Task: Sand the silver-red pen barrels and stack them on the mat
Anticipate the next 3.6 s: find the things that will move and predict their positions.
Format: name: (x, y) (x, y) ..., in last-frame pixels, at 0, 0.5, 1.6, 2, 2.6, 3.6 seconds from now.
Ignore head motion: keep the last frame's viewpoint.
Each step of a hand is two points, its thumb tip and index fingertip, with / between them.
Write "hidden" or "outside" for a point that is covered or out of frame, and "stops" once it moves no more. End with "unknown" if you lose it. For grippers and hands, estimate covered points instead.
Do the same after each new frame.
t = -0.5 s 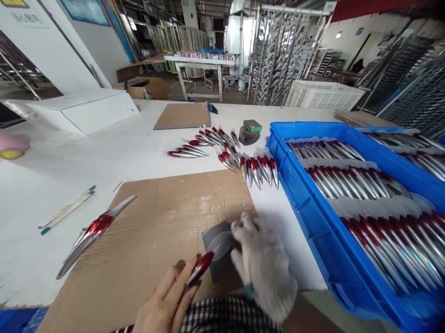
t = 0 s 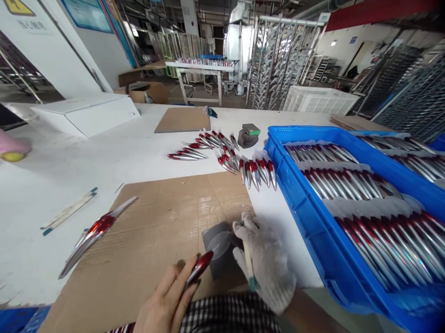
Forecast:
silver-red pen barrel: (196, 272) (188, 250) (183, 251) (187, 248) (189, 250) (199, 276)
wooden sanding stick with teal tips: (249, 262) (251, 281) (219, 272) (251, 291) hidden (242, 291)
gray-green sanding sponge: hidden (232, 239) (202, 238) hidden hidden hidden
left hand: (189, 288)/(196, 259) (183, 255)/(196, 241) (186, 258)/(195, 243) (190, 255)/(197, 242) (190, 257)/(198, 245) (191, 291)/(200, 261)
right hand: (225, 268)/(218, 244) (228, 263)/(223, 239) (210, 252)/(209, 240) (228, 266)/(219, 248) (230, 280)/(224, 269) (228, 259)/(226, 238)

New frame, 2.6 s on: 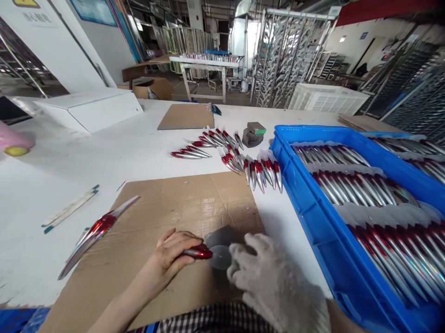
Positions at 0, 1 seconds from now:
silver-red pen barrel: (193, 251) (202, 279)
left hand: (194, 258)/(201, 245) (193, 294)/(204, 264)
right hand: (235, 284)/(229, 273) (233, 263)/(230, 240)

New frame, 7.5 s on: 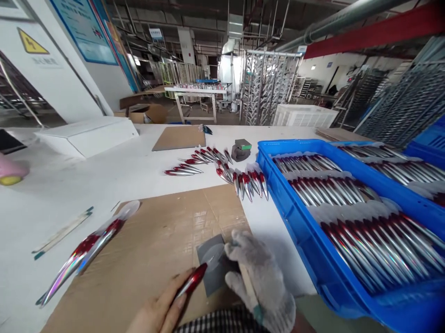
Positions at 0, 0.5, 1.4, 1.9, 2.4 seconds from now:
silver-red pen barrel: (188, 284) (189, 290) (190, 291) (188, 290) (185, 270)
wooden sanding stick with teal tips: (250, 287) (236, 311) hidden hidden hidden
left hand: (178, 295)/(194, 273) (183, 303)/(192, 275) (181, 306)/(190, 276) (183, 305)/(191, 275) (181, 276)/(193, 260)
right hand: (240, 269)/(233, 247) (216, 281)/(213, 266) (219, 282)/(213, 267) (219, 278)/(211, 265) (218, 277)/(215, 257)

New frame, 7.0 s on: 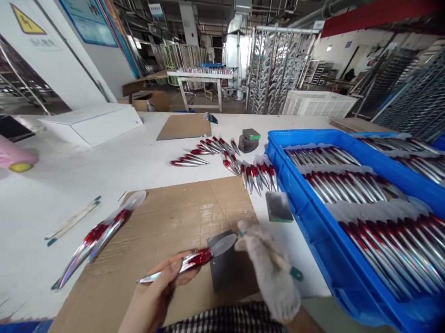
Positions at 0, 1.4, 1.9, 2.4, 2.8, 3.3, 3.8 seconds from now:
silver-red pen barrel: (184, 265) (183, 268) (183, 269) (185, 274) (186, 276) (187, 279) (188, 275)
wooden sanding stick with teal tips: (274, 256) (245, 262) (245, 265) (243, 267) (245, 270) (266, 257) (270, 210)
gray-green sanding sponge: (279, 206) (279, 206) (279, 206) (279, 206) (279, 206) (279, 206) (267, 203)
left hand: (183, 260)/(192, 256) (183, 264)/(190, 258) (184, 265)/(190, 261) (187, 269)/(191, 266) (186, 272)/(191, 267) (187, 281)/(193, 273) (185, 277)/(192, 270)
right hand: (249, 240)/(240, 230) (226, 248)/(216, 253) (227, 249)/(217, 254) (229, 251)/(219, 256) (230, 256)/(220, 256) (235, 251)/(226, 258) (263, 214)/(266, 198)

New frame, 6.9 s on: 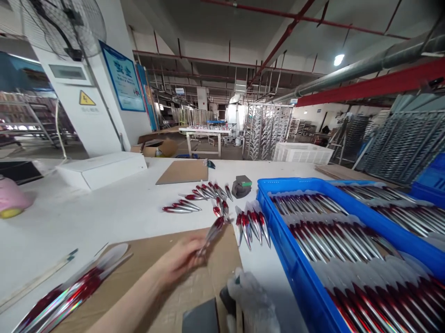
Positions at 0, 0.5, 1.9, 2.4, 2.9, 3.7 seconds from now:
silver-red pen barrel: (212, 272) outside outside outside outside outside
wooden sanding stick with teal tips: (239, 314) outside hidden outside hidden hidden
gray-green sanding sponge: (229, 297) (219, 326) hidden (223, 319) (192, 312) hidden
right hand: (239, 290)/(225, 281) outside/(228, 304) outside outside (200, 328)/(197, 327) (185, 329)/(189, 332)

